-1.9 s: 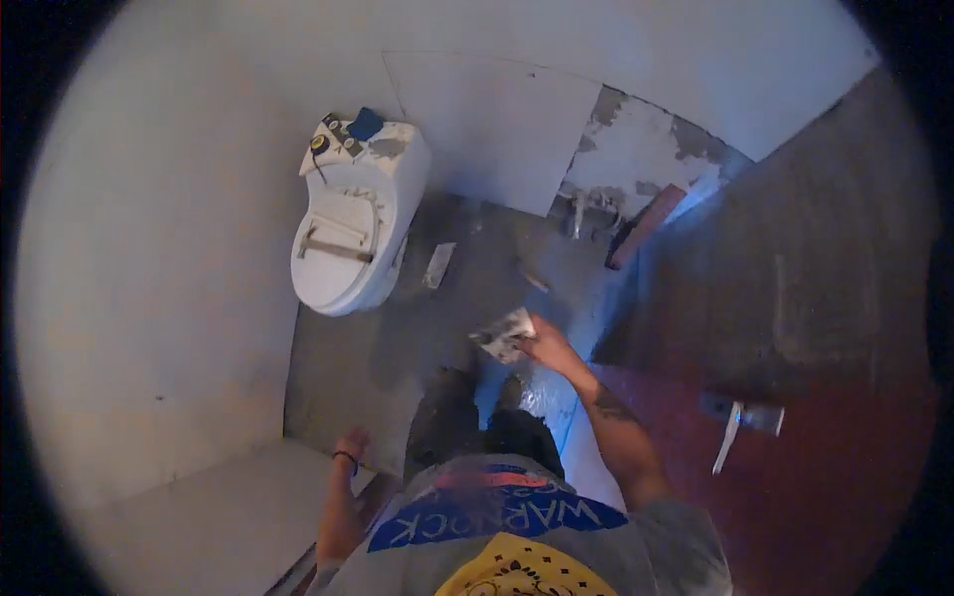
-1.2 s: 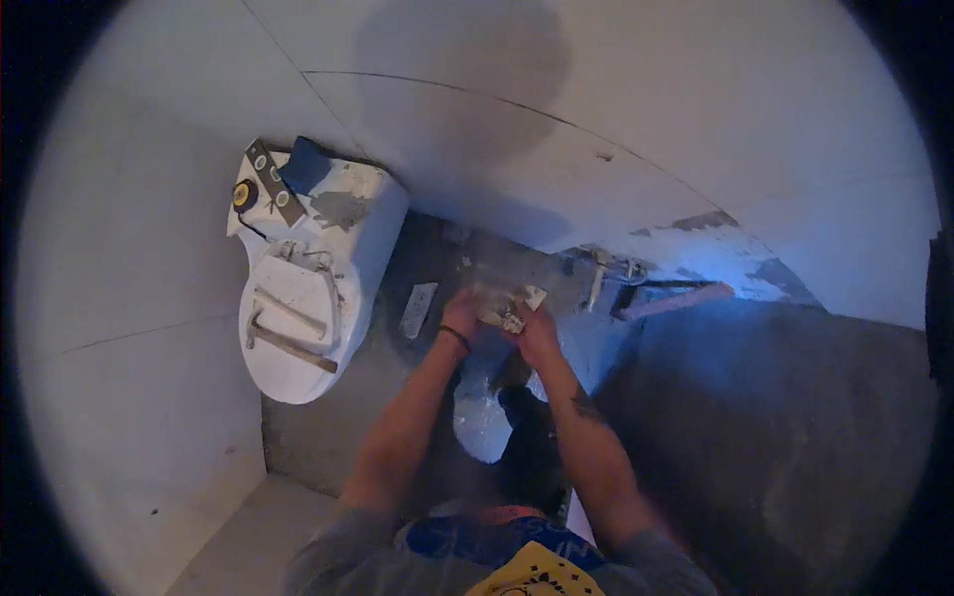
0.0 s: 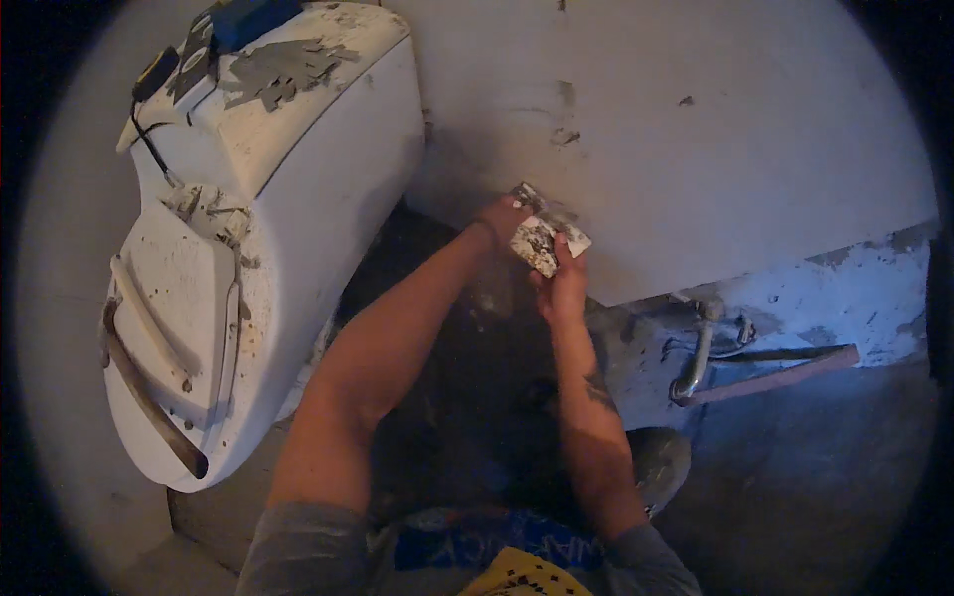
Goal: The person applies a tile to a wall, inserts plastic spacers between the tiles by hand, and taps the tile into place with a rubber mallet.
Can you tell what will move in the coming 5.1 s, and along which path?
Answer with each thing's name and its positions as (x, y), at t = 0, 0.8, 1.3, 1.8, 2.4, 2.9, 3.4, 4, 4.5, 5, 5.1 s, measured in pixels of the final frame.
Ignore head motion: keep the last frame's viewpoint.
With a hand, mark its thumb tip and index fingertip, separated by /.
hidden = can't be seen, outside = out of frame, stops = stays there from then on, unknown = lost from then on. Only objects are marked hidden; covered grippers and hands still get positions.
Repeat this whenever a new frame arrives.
mortar-stained white tile piece: (546, 232) (544, 225) (540, 230) (544, 229) (533, 234) (531, 228) (533, 225) (529, 224) (529, 227) (515, 226) (508, 225)
left hand: (528, 227)/(526, 207) (518, 220)/(525, 204) (526, 212)/(518, 206) (530, 208)/(525, 200) (524, 186)/(524, 193) (527, 190)/(528, 187) (502, 208)/(503, 191) (512, 194)/(500, 179) (512, 199)/(511, 198) (504, 196)/(509, 191) (503, 189)/(509, 188)
right hand: (564, 230)/(563, 225) (558, 222)/(559, 218) (564, 221)/(563, 218) (567, 223)/(561, 221) (545, 222)/(544, 219) (542, 219)/(541, 213) (542, 218)/(539, 215) (551, 210)/(545, 204) (533, 220)/(538, 210) (576, 240)/(553, 252) (603, 274)/(601, 279)

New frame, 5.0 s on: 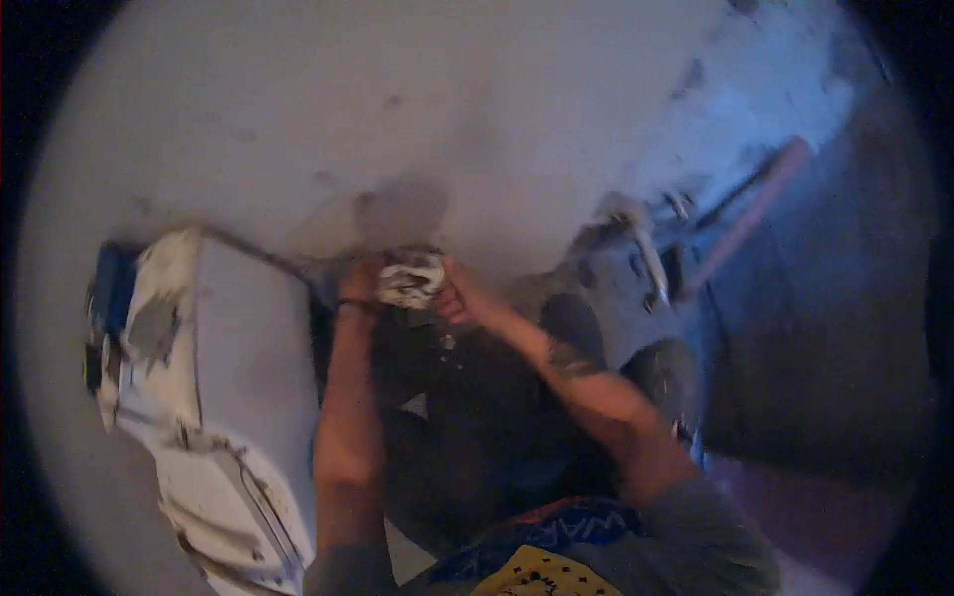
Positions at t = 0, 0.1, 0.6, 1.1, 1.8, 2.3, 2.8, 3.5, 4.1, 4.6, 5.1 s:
mortar-stained white tile piece: (410, 279) (409, 278) (400, 274) (397, 279) (418, 282) (415, 282) (410, 283) (406, 292) (406, 288) (401, 293) (390, 299)
black rubber mallet with wooden handle: hidden (568, 385) (568, 385) (568, 385) hidden hidden hidden hidden hidden hidden (578, 341)
left hand: (388, 259)/(391, 251) (383, 255)/(389, 249) (378, 248)/(383, 245) (381, 262)/(369, 253) (387, 263)/(389, 254) (379, 263)/(384, 254) (392, 256)/(389, 251) (394, 257)/(395, 256) (390, 247)/(397, 253) (372, 249)/(363, 239) (364, 258)/(365, 253)
right hand: (458, 257)/(454, 277) (504, 264)/(511, 266) (598, 191)/(610, 192) (599, 188)/(611, 193) (445, 256)/(458, 257) (409, 256)/(422, 256) (398, 248)/(407, 253) (392, 259)/(411, 253) (393, 253)/(400, 258) (400, 261)/(397, 255) (551, 365)/(554, 355)

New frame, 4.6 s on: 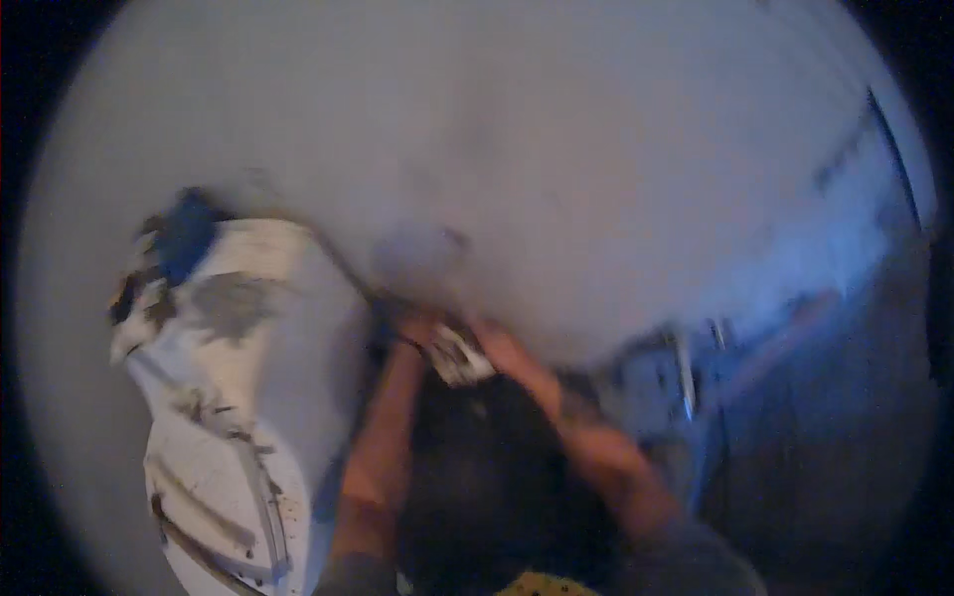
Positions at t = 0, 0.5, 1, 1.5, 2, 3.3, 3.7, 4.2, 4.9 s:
mortar-stained white tile piece: (459, 355) (447, 357) (444, 351) (448, 345) (443, 346) (437, 342) stops
black rubber mallet with wooden handle: hidden (606, 437) (735, 353) (808, 290) (810, 279) (714, 371) (715, 369) (717, 368) (833, 301)
left hand: (442, 305)/(433, 292) (436, 312)/(436, 308) (438, 311)/(436, 306) (439, 300)/(445, 303) (440, 304)/(447, 305) (438, 303)/(452, 309) (437, 303)/(448, 307) (430, 303)/(437, 309) (425, 300)/(431, 305)
right hand: (474, 327)/(468, 320) (571, 454)/(575, 446) (715, 372)/(707, 362) (799, 281)/(777, 276) (800, 269)/(781, 268) (695, 349)/(685, 351) (687, 353)/(679, 356) (693, 351)/(681, 357) (790, 285)/(777, 279)

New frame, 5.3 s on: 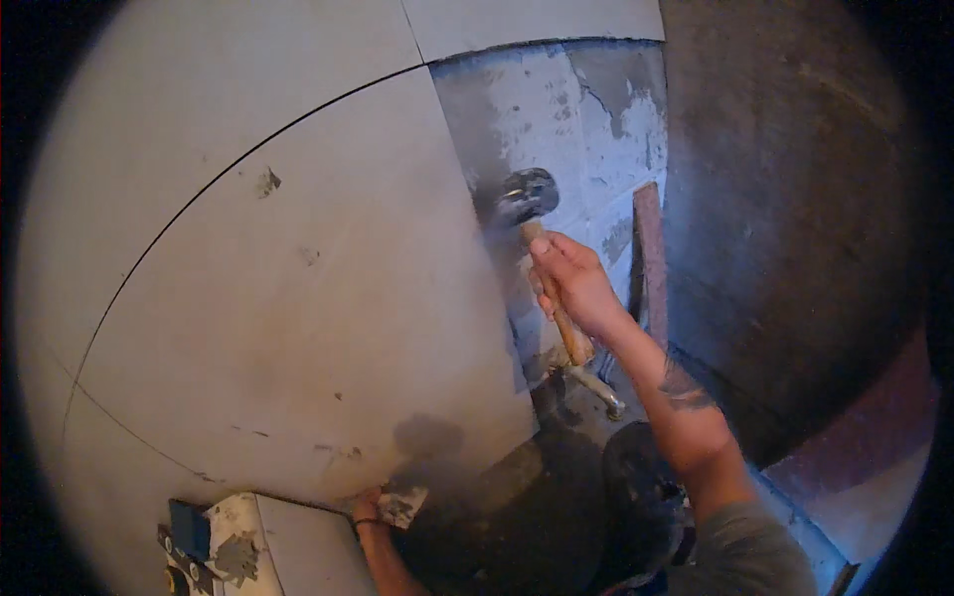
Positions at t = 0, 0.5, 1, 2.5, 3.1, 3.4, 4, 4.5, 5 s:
mortar-stained white tile piece: (401, 505) (400, 503) (406, 502) (402, 494) (400, 498) (398, 499) (398, 500) (403, 501) (415, 481)
black rubber mallet with wooden handle: (541, 244) (518, 242) (530, 237) (528, 190) (520, 174) (524, 177) (519, 166) (520, 205) (525, 172)
left hand: (362, 477)/(374, 473) (357, 491)/(375, 478) (384, 486)/(391, 482) (373, 485)/(377, 475) (373, 484)/(379, 475) (371, 485)/(376, 477) (364, 484)/(371, 476) (372, 490)/(378, 487) (383, 471)/(393, 468)
right hand: (536, 236)/(532, 253) (528, 239)/(514, 250) (532, 230)/(522, 235) (536, 180)/(520, 192) (519, 165)/(510, 188) (520, 164)/(518, 190) (516, 161)/(517, 185) (516, 169)/(502, 157) (531, 148)/(521, 175)

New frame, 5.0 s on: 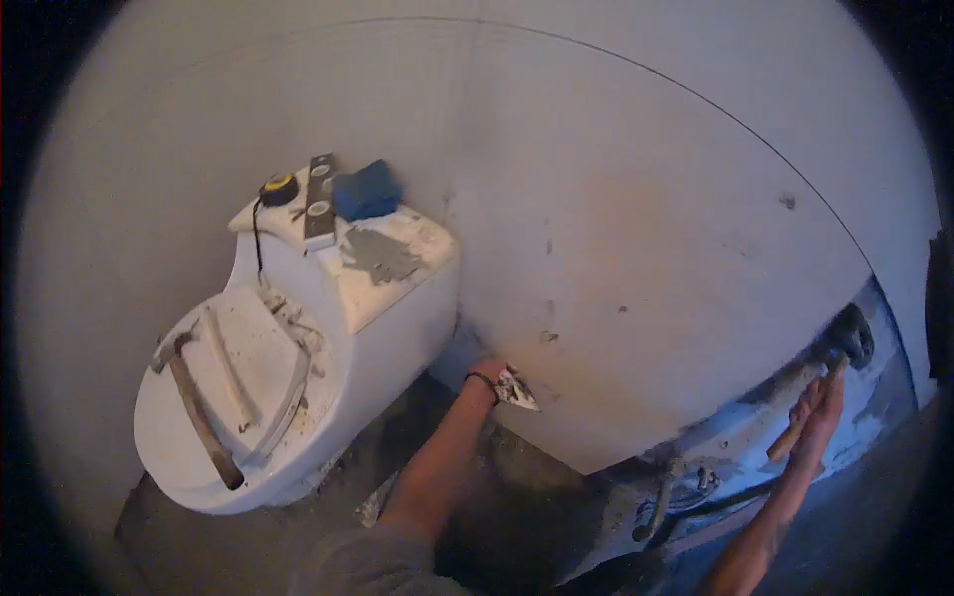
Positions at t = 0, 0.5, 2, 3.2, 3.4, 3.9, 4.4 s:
mortar-stained white tile piece: (514, 389) (517, 395) (474, 374) (460, 357) (465, 358) (470, 366) (468, 366)
black rubber mallet with wooden handle: (829, 372) (815, 406) (680, 488) (686, 481) (688, 472) (693, 448) (678, 451)
left hand: (512, 357)/(517, 365) (505, 358)/(511, 362) (482, 349)/(486, 353) (473, 337)/(475, 339) (476, 338)/(481, 343) stops
right hand: (845, 369)/(824, 370) (808, 407)/(802, 397) (689, 476)/(671, 479) (693, 469)/(677, 477) (696, 465)/(682, 463) (700, 441)/(682, 445) (684, 445)/(670, 450)

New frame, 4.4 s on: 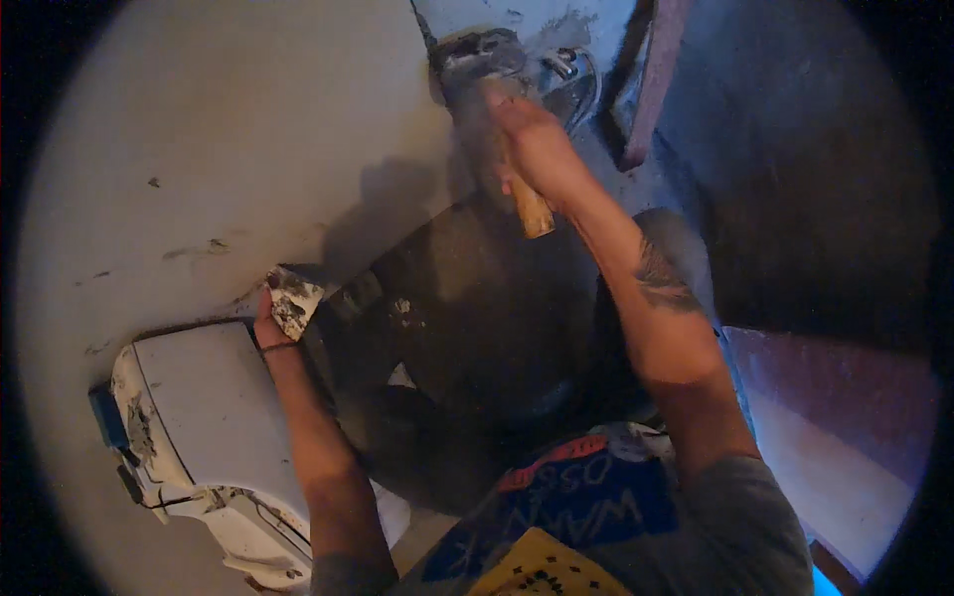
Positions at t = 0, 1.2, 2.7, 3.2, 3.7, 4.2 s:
mortar-stained white tile piece: (292, 302) (288, 305) (273, 318) (312, 306) (345, 266) (355, 258)
black rubber mallet with wooden handle: (498, 112) (510, 143) hidden hidden hidden hidden
left hand: (265, 284)/(278, 273) (261, 286)/(275, 276) (254, 302)/(274, 288) (273, 297)/(287, 289) (322, 264)/(312, 246) (319, 250)/(321, 243)
right hand: (491, 101)/(491, 121) (504, 114)/(505, 143) (461, 149)/(463, 113) (455, 127)/(464, 111) (466, 126)/(487, 102) (463, 105)/(494, 106)

